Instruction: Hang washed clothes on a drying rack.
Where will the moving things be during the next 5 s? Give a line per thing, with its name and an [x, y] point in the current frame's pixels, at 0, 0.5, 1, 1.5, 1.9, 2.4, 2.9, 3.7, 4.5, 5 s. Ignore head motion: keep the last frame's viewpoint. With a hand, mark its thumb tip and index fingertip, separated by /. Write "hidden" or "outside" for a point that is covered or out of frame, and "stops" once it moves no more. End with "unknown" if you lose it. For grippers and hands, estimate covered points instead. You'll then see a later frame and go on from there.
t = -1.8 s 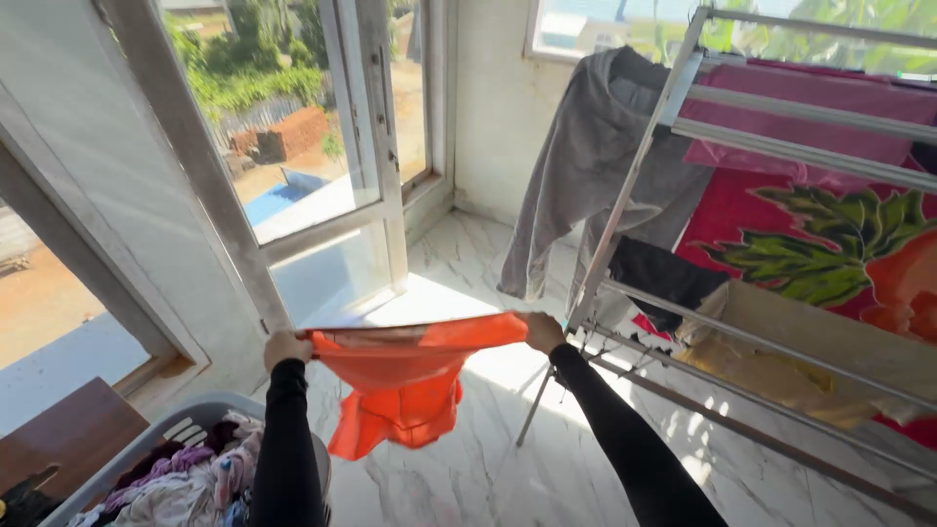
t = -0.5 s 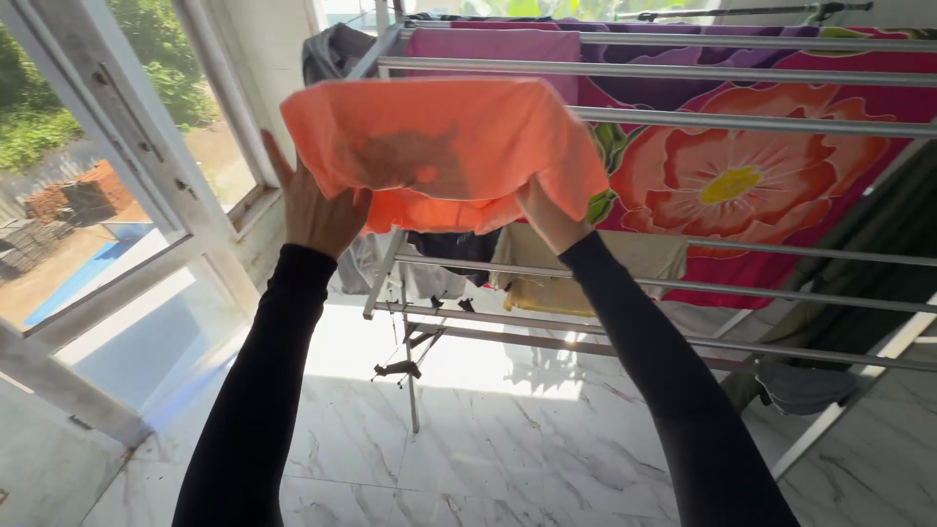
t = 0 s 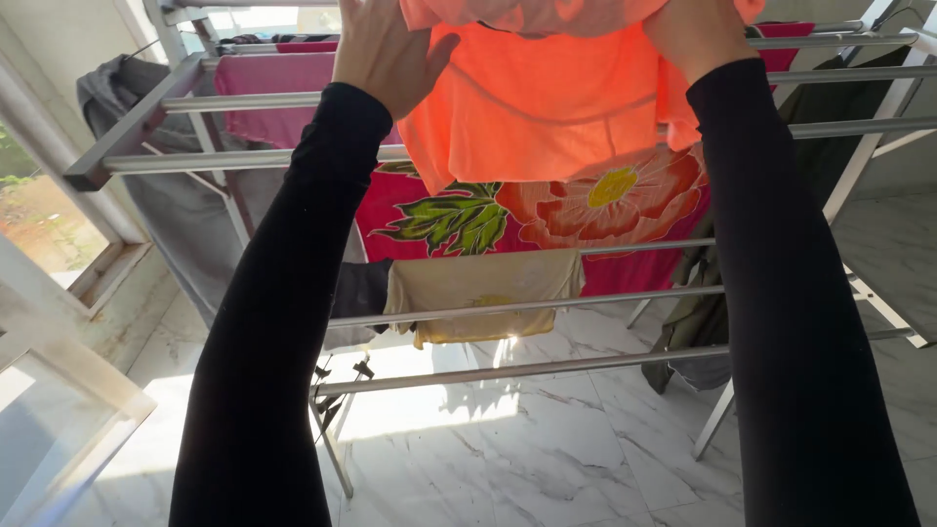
orange shirt: [542, 81] [518, 18] [538, 82] [527, 125] [530, 120] [548, 121] stops
left hand: [447, 40]/[429, 10] outside [466, 84]/[446, 81] [466, 78]/[447, 77] [450, 95]/[442, 80] [463, 77]/[445, 52] [356, 204]/[323, 185] outside outside unknown

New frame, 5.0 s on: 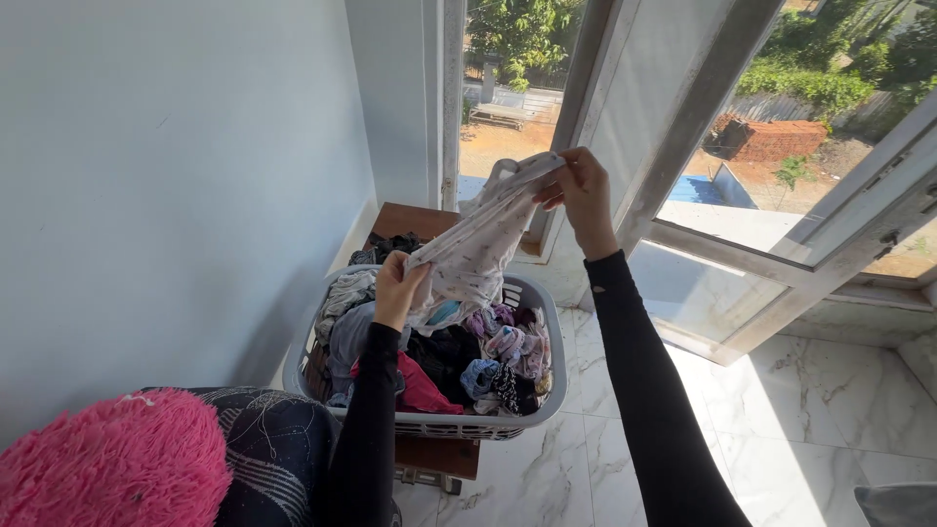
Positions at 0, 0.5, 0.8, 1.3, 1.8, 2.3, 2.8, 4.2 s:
white patterned top: [476, 242] [571, 319] [611, 404] outside outside outside outside hidden
left hand: [425, 266]/[419, 268] [521, 278]/[522, 273] [610, 339]/[616, 324] [733, 463]/[756, 439] outside outside outside outside
right hand: [556, 168]/[549, 163] [679, 223]/[673, 221] [676, 321]/[677, 311] [732, 492]/[760, 489] outside unknown

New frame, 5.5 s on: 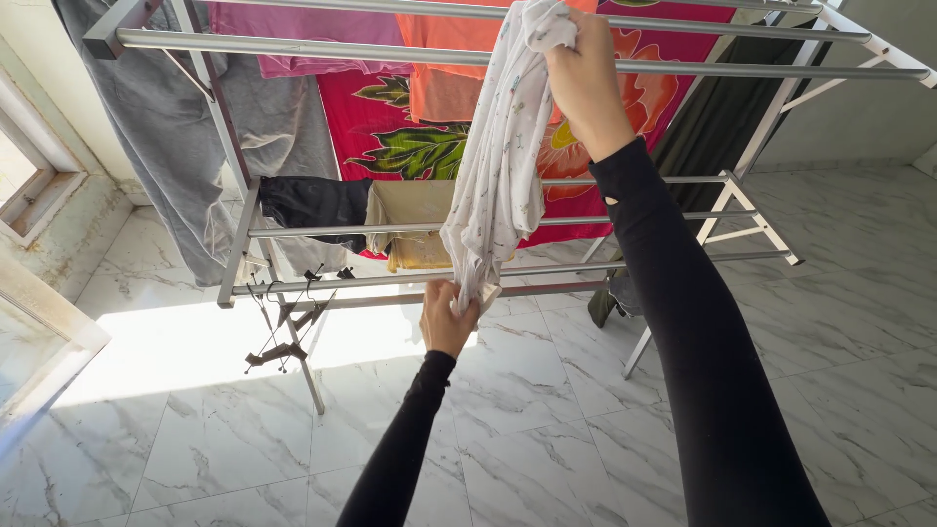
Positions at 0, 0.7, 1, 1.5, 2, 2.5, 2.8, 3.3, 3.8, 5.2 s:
white patterned top: [498, 161] [517, 229] [525, 248] [650, 230] [758, 179] [780, 201] [772, 194] [674, 109] [626, 184] [619, 179]
left hand: [474, 298]/[458, 291] [498, 220]/[484, 188] [554, 192]/[526, 187] [639, 238]/[625, 201] [610, 158]/[600, 169] [660, 151]/[656, 142] [642, 151]/[638, 153] [566, 128]/[563, 121] [539, 205]/[531, 206] [547, 200]/[542, 180]
right hand: [541, 28]/[540, 48] [527, 153]/[518, 146] [558, 182]/[547, 171] [705, 142]/[676, 134] [882, 108]/[891, 104] [929, 161]/[936, 141] [902, 152]/[866, 152] [751, 129]/[734, 122] [696, 199]/[681, 194] [630, 192]/[628, 175]

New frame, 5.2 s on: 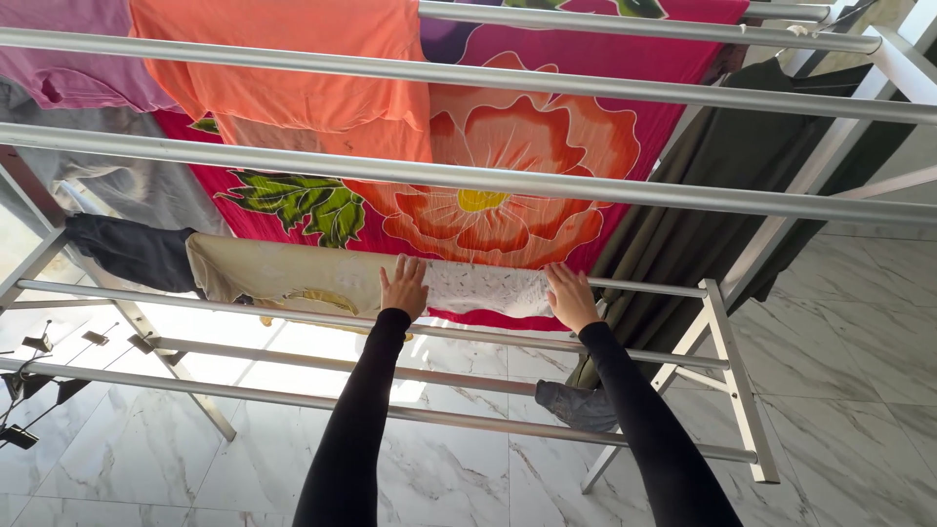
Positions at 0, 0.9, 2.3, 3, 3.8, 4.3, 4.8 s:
white patterned top: [486, 288] [507, 308] stops
left hand: [425, 287]/[421, 258] [297, 366]/[271, 341] outside unknown
right hand: [547, 289]/[549, 263] [340, 365]/[341, 320] outside outside unknown

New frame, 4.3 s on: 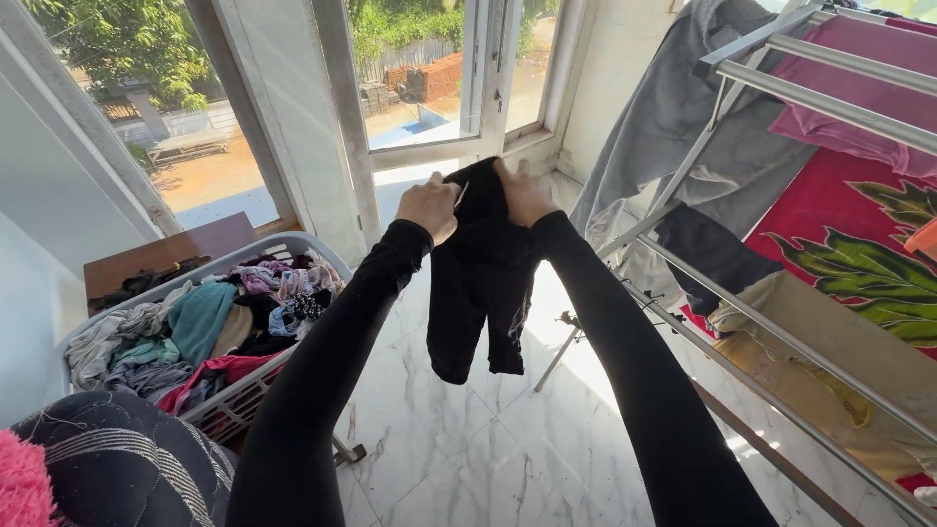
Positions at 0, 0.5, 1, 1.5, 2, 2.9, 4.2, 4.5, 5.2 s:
black shorts: [480, 271] [455, 279] [447, 367] [440, 327] [437, 308] [741, 459] hidden hidden outside
left hand: [442, 210]/[456, 199] [404, 216]/[405, 194] [396, 318]/[399, 312] [383, 280]/[385, 279] [380, 251]/[389, 251] [934, 482]/outside unknown
right hand: [518, 203]/[501, 160] [513, 219]/[496, 200] [502, 316]/[494, 317] [507, 290]/[487, 284] [535, 271]/[521, 269] [713, 504]/[771, 459] unknown

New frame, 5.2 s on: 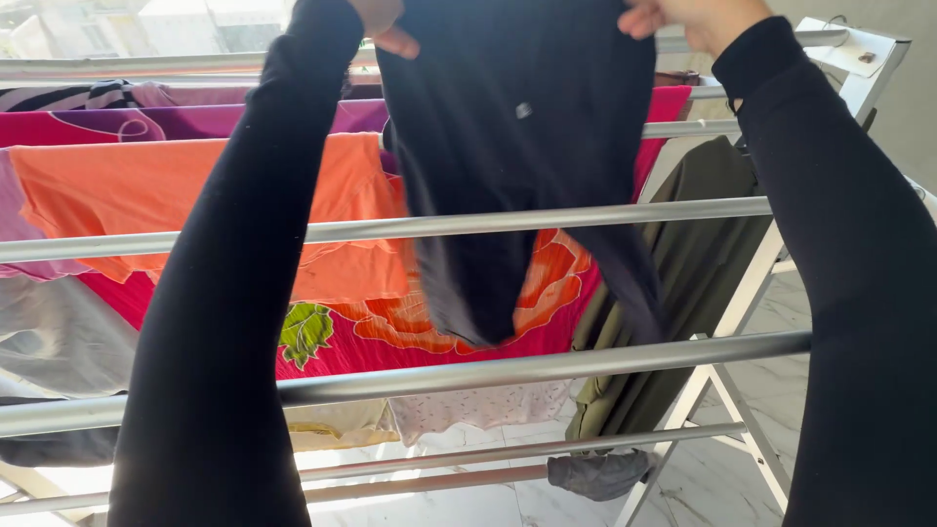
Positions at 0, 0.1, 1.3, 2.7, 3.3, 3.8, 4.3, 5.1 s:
black shorts: [520, 146] [522, 137] [493, 185] [484, 301] hidden hidden hidden hidden
left hand: [400, 52]/[382, 36] [421, 28]/[415, 32] [443, 102]/[409, 77] [339, 302]/[279, 218] outside unknown
right hand: [621, 47]/[629, 57] [629, 70]/[630, 82] [566, 91]/[575, 61] [508, 244]/[488, 118] outside outside outside unknown

